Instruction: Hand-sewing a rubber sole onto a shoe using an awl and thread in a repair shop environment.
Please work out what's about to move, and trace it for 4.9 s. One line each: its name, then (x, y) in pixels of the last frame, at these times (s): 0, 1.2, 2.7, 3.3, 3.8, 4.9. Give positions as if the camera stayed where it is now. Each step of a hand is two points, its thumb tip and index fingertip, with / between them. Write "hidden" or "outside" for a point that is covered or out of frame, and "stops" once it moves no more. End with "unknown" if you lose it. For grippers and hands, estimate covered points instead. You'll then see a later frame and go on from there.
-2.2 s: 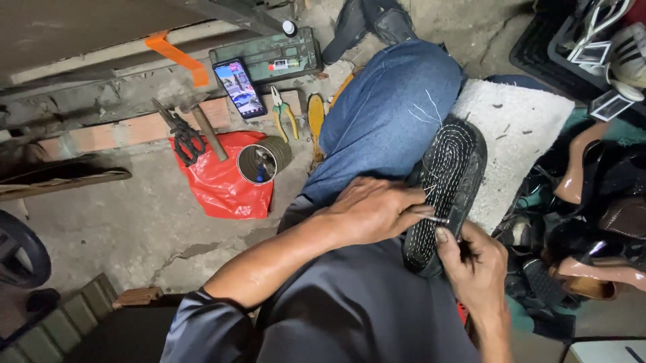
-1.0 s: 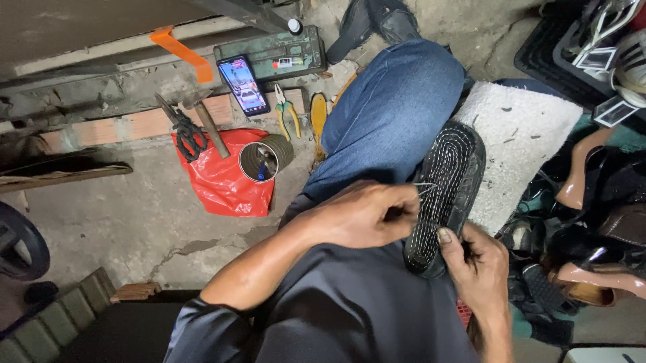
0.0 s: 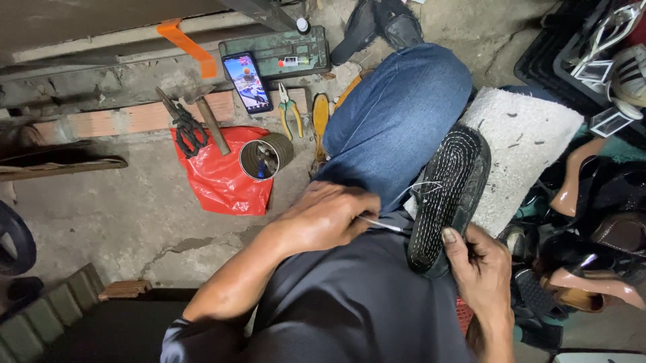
wooden-handled sewing awl: (369, 221) (412, 218) (416, 200) (418, 197) (420, 196) (421, 201)
white sewing thread: (421, 187) (429, 185) (496, 222) (478, 231) (470, 237) hidden
left hand: (367, 223)/(367, 217) (414, 207)/(410, 207) (421, 199)/(424, 194) stops
right hand: (449, 233)/(468, 259) (486, 233)/(481, 245) (465, 232)/(467, 218) (494, 246)/(490, 261) (509, 256)/(499, 274) (423, 278)/(460, 243)

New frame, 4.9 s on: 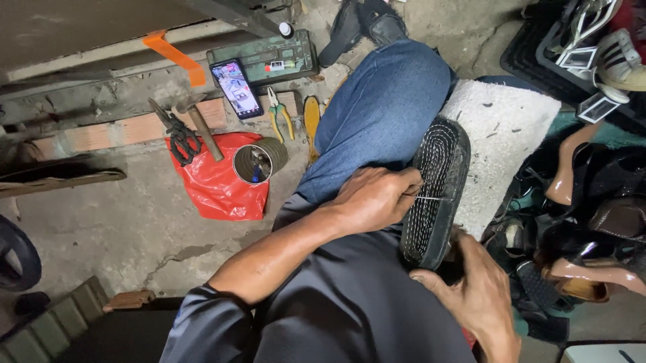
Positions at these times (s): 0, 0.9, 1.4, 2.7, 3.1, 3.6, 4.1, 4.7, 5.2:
black sandal with white-stitched rubber sole: (436, 194) (467, 193) (486, 190) (487, 181) (488, 182) (474, 191) (471, 187) (441, 197) (436, 198)
wooden-handled sewing awl: (407, 196) (436, 192) (425, 174) (461, 181) (461, 181) (431, 180) (433, 173) hidden hidden
white sewing thread: hidden hidden (445, 186) hidden hidden hidden hidden hidden (462, 221)
left hand: (408, 195)/(409, 193) (433, 193)/(435, 190) (410, 183)/(415, 178) (431, 196)/(461, 189) (433, 196)/(461, 191) (415, 195)/(452, 179) (419, 187)/(460, 173) (405, 189)/(412, 188) (398, 192)/(407, 192)
right hand: (414, 273)/(450, 236) (436, 261)/(501, 231) (493, 224)/(519, 213) (508, 219)/(505, 215) (507, 218)/(505, 215) (467, 228)/(505, 221) (461, 222)/(491, 213) (497, 217)/(515, 202) (492, 249)/(487, 246)

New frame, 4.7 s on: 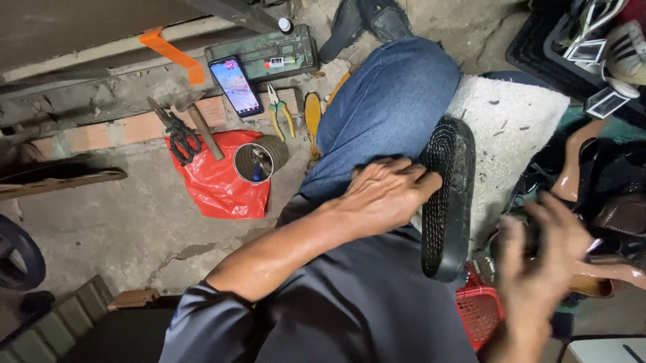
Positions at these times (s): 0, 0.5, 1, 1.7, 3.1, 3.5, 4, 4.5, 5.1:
wooden-handled sewing awl: hidden hidden hidden hidden (406, 189) (399, 187) (388, 183) hidden hidden
white sewing thread: hidden (471, 223) hidden hidden hidden hidden (430, 175) (427, 177) (430, 185)
left hand: (412, 189)/(419, 188) (404, 192)/(413, 193) (411, 193)/(414, 191) (410, 189)/(416, 188) (435, 201)/(407, 187) (431, 201)/(392, 181) (391, 192)/(379, 188) (391, 198)/(382, 185) (390, 193)/(411, 185)
right hand: (507, 218)/(525, 202) (501, 252)/(497, 248) (463, 214)/(464, 196) (466, 216)/(482, 180) (484, 206)/(449, 193) (470, 204)/(438, 182) (490, 213)/(442, 178) (493, 222)/(443, 179) (486, 217)/(443, 176)

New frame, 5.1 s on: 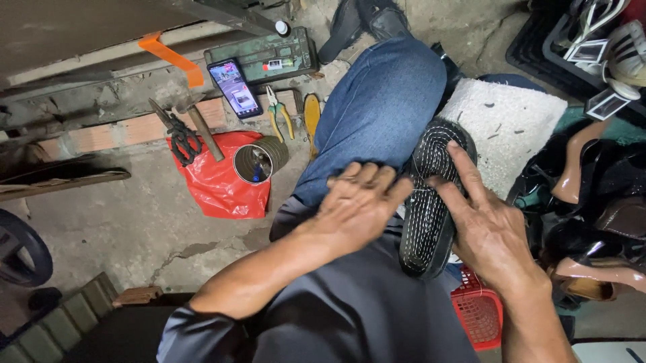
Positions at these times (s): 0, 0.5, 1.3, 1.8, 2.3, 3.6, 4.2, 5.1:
wooden-handled sewing awl: hidden hidden (388, 193) (387, 194) (386, 197) (405, 194) stops
white sewing thread: (420, 189) (423, 187) hidden hidden hidden (469, 231) hidden hidden
left hand: (380, 196)/(402, 189) (387, 208)/(414, 192) (394, 204)/(421, 189) (400, 198)/(404, 195) (405, 206)/(411, 198) (401, 192)/(408, 191) (401, 196)/(404, 188) (403, 196)/(403, 188)
right hand: (476, 222)/(432, 181) (471, 221)/(434, 181) (461, 223)/(434, 180) (462, 221)/(435, 177) (450, 227)/(448, 157) (461, 226)/(467, 239) (562, 259)/(554, 278) (406, 282)/(439, 261)

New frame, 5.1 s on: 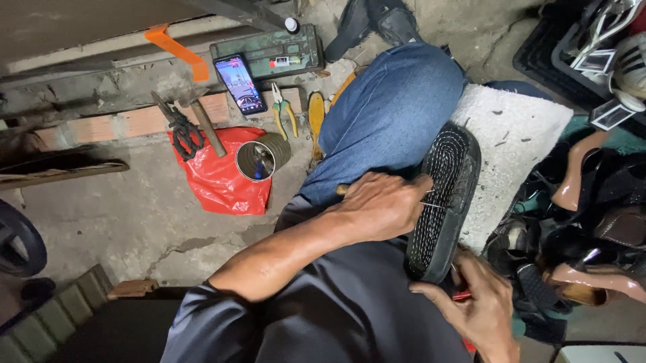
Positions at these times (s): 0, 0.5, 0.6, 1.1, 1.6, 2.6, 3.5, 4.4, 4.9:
black sandal with white-stitched rubber sole: (444, 202) (487, 193) (496, 192) (504, 186) (499, 184) (480, 195) (455, 192) (447, 192) (445, 195)
wooden-handled sewing awl: (415, 202) (449, 197) (448, 187) (417, 173) (468, 197) (425, 176) (411, 173) (418, 181) (422, 185)
white sewing thread: hidden hidden hidden hidden (423, 169) hidden hidden hidden (474, 195)
left hand: (415, 200)/(415, 193) (444, 205)/(457, 192) (438, 205)/(466, 179) (407, 189)/(422, 162) (445, 209)/(465, 202) (419, 196)/(450, 181) (415, 183)/(423, 181) (415, 177)/(418, 180) (427, 197)/(416, 184)
right hand: (413, 286)/(447, 266) (502, 260)/(513, 249) (515, 251)/(535, 249) (533, 226)/(552, 226) (523, 230)/(517, 226) (471, 236)/(512, 224) (516, 210)/(546, 192) (473, 197)/(471, 181) (478, 204)/(486, 183)

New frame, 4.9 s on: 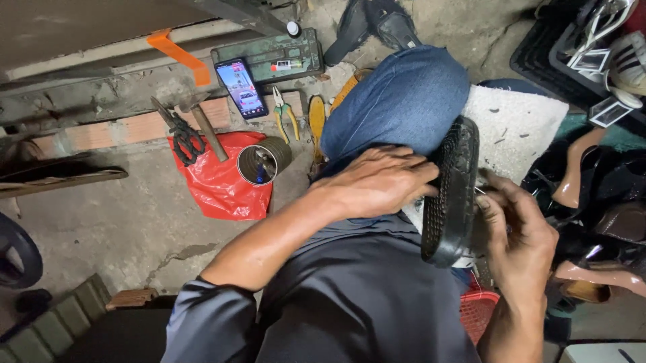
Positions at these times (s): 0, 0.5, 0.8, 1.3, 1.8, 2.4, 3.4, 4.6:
black sandal with white-stitched rubber sole: (451, 192) (439, 189) (460, 196) (486, 191) (487, 189) (488, 185) (491, 184) (482, 195)
wooden-handled sewing awl: (428, 183) (403, 173) (427, 179) (425, 182) (433, 189) (441, 197) (462, 168) (446, 188)
white sewing thread: (480, 191) (458, 201) (501, 247) (545, 200) (540, 198) (549, 194) (556, 193) (463, 184)
left hand: (433, 194)/(422, 182) (424, 193)/(389, 170) (449, 200)/(411, 177) (426, 187)/(412, 190) (435, 176)/(422, 180) (438, 201)/(440, 208) (458, 178)/(463, 160) (457, 199)/(458, 195)
right hand: (484, 200)/(492, 178) (468, 217)/(467, 215) (521, 278)/(522, 265) (517, 252)/(546, 194) (524, 249)/(540, 188) (548, 238)/(554, 184) (541, 238)/(559, 185) (488, 276)/(514, 220)

